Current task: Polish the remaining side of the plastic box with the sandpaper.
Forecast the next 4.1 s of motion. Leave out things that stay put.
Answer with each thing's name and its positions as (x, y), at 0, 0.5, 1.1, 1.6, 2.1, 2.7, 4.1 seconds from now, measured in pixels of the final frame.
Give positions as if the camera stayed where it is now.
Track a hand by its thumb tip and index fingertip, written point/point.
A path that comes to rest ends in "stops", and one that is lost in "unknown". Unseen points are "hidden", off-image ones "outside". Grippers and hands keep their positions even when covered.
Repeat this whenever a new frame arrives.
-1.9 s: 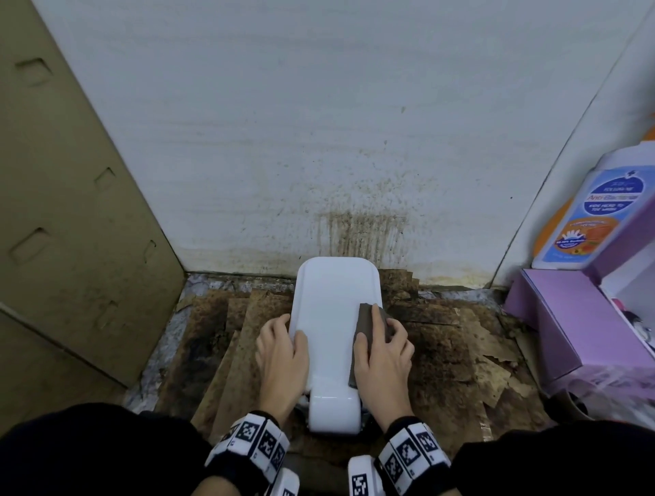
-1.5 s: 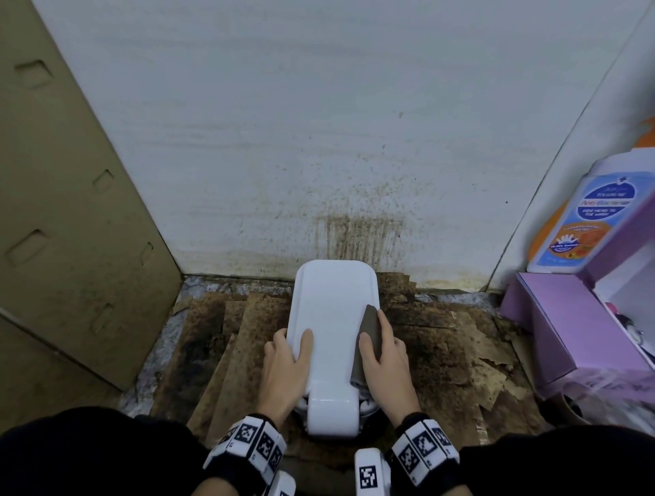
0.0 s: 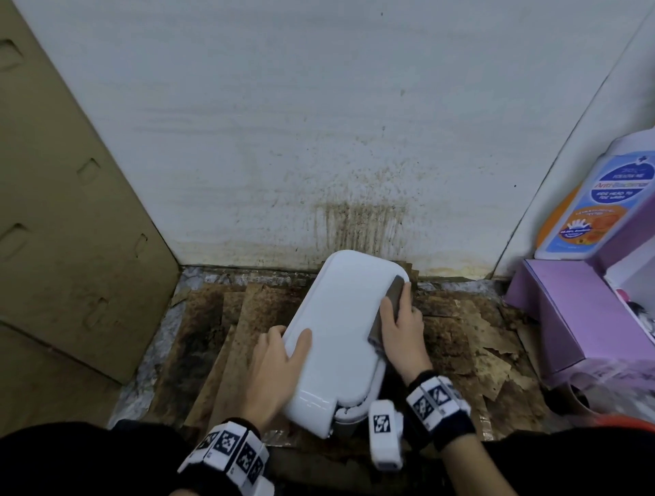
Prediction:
white lidded plastic box: (340, 335) (338, 335) (336, 325) (334, 328) (331, 324) (338, 331) (282, 328)
folded grey-brown sandpaper: (388, 309) (396, 278) (417, 298) (406, 320) (412, 304) (417, 333) (332, 290)
left hand: (308, 330)/(294, 335) (315, 358)/(287, 373) (296, 324)/(284, 319) (285, 308)/(260, 314) (274, 327)/(246, 326) (272, 308)/(259, 298) (296, 290)/(306, 262)
right hand: (386, 295)/(409, 278) (387, 259)/(388, 245) (424, 279)/(434, 268) (419, 301)/(433, 290) (407, 269)/(406, 263) (429, 309)/(431, 297) (324, 287)/(329, 265)

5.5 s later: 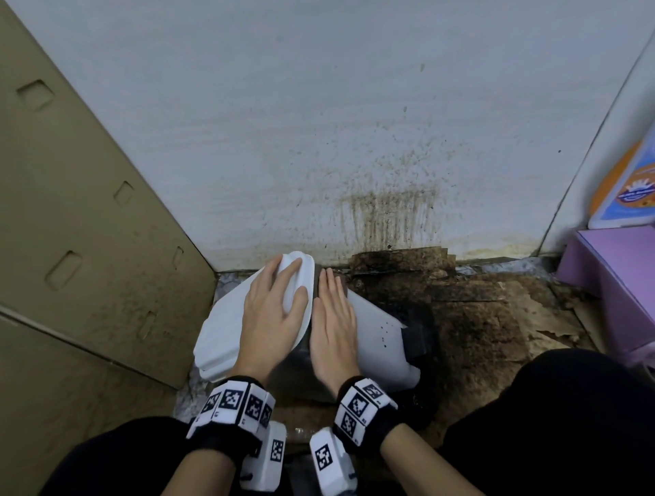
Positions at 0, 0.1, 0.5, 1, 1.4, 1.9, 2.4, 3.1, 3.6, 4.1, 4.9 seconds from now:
folded grey-brown sandpaper: (319, 286) (321, 298) (371, 328) (323, 301) (379, 332) (334, 302) (363, 326) (323, 292) (361, 317) (342, 307) (373, 322)
right hand: (322, 302)/(324, 271) (329, 305)/(329, 275) (379, 327)/(382, 304) (329, 305)/(334, 275) (383, 329)/(388, 309) (340, 306)/(347, 278) (374, 328)/(373, 302) (329, 302)/(335, 273) (368, 321)/(369, 296) (345, 305)/(353, 282) (378, 310)/(369, 298)

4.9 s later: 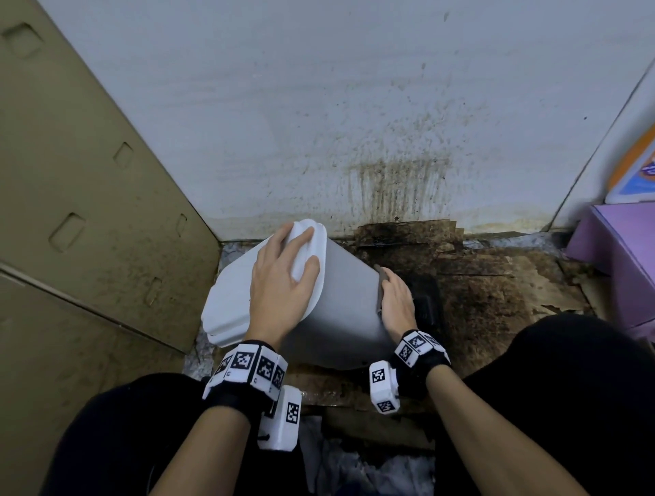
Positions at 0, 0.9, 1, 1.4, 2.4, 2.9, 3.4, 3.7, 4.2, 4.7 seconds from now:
white lidded plastic box: (310, 299) (309, 299) (310, 299) (310, 299) (316, 298) (315, 298) (316, 298) (318, 298) (319, 299) (324, 297)
folded grey-brown sandpaper: (380, 291) (375, 291) (376, 292) (330, 270) (365, 276) (358, 279) (375, 281) (332, 262) (337, 260) (362, 254)
left hand: (310, 255)/(310, 229) (303, 255)/(303, 228) (304, 255)/(304, 229) (307, 253)/(306, 227) (319, 253)/(317, 226) (314, 253)/(313, 227) (309, 253)/(308, 227) (312, 254)/(309, 228) (317, 253)/(315, 226) (332, 248)/(332, 225)
right hand: (386, 280)/(377, 267) (381, 286)/(380, 265) (382, 288)/(382, 266) (336, 269)/(340, 241) (367, 285)/(374, 261) (364, 279)/(367, 254) (367, 283)/(384, 265) (331, 266)/(341, 238) (336, 261)/(343, 236) (369, 243)/(359, 224)

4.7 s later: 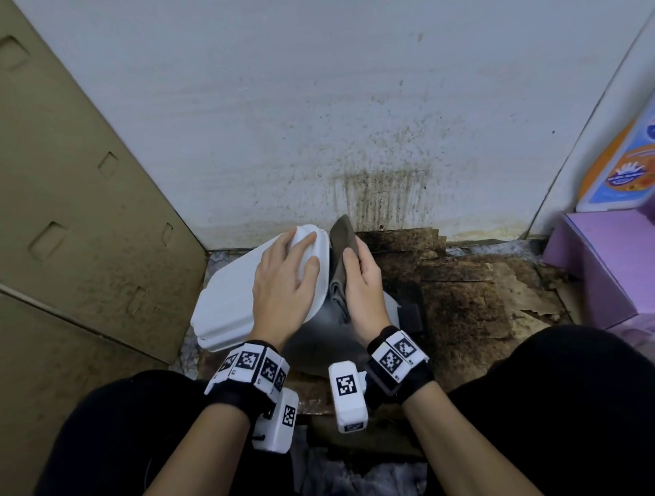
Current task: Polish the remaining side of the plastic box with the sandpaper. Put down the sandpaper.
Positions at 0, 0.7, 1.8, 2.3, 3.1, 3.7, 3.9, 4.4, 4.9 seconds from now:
white lidded plastic box: (305, 303) (339, 303) (369, 307) (361, 311) (358, 307) (365, 299) stops
folded grey-brown sandpaper: (341, 261) (408, 267) (464, 297) (447, 308) (435, 269) (435, 310) (427, 297) (421, 283) (423, 296)
left hand: (312, 255)/(313, 233) (324, 262)/(329, 238) (315, 268)/(283, 251) (307, 263)/(278, 247) (350, 310)/(331, 308) (334, 277)/(319, 286) (334, 278)/(324, 292) (350, 296)/(329, 304) (344, 293)/(331, 294)
right hand: (347, 250)/(338, 232) (416, 254)/(411, 237) (471, 294)/(476, 273) (453, 305)/(462, 283) (446, 274)/(429, 259) (441, 310)/(438, 288) (434, 298)/(423, 278) (424, 285)/(417, 268) (428, 304)/(428, 283)

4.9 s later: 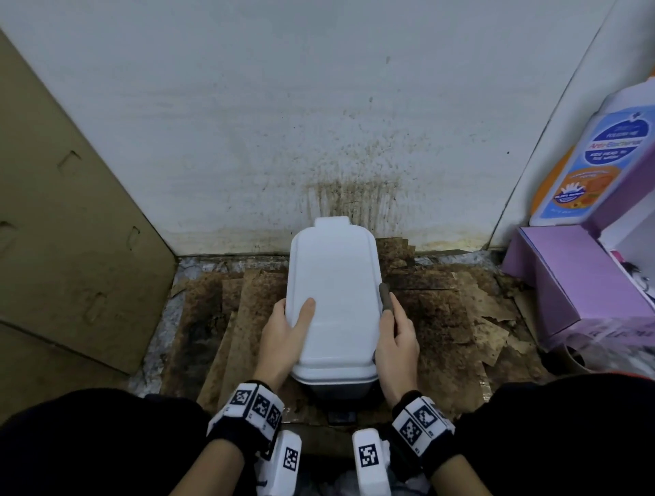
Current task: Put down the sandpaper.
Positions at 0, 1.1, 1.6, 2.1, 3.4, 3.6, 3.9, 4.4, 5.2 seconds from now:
folded grey-brown sandpaper: (386, 302) (333, 314) (352, 321) (358, 318) outside outside (647, 456) (605, 458) (600, 455)
left hand: (311, 298)/(299, 300) (316, 297)/(316, 280) (332, 299)/(335, 283) (341, 298)/(343, 289) outside outside (631, 426)/(636, 411) (590, 424)/(580, 411) (565, 413)/(569, 394)
right hand: (390, 309)/(392, 289) (351, 321)/(333, 302) (380, 315)/(391, 312) (391, 310)/(389, 327) outside outside outside (630, 487)/outside (644, 494)/outside

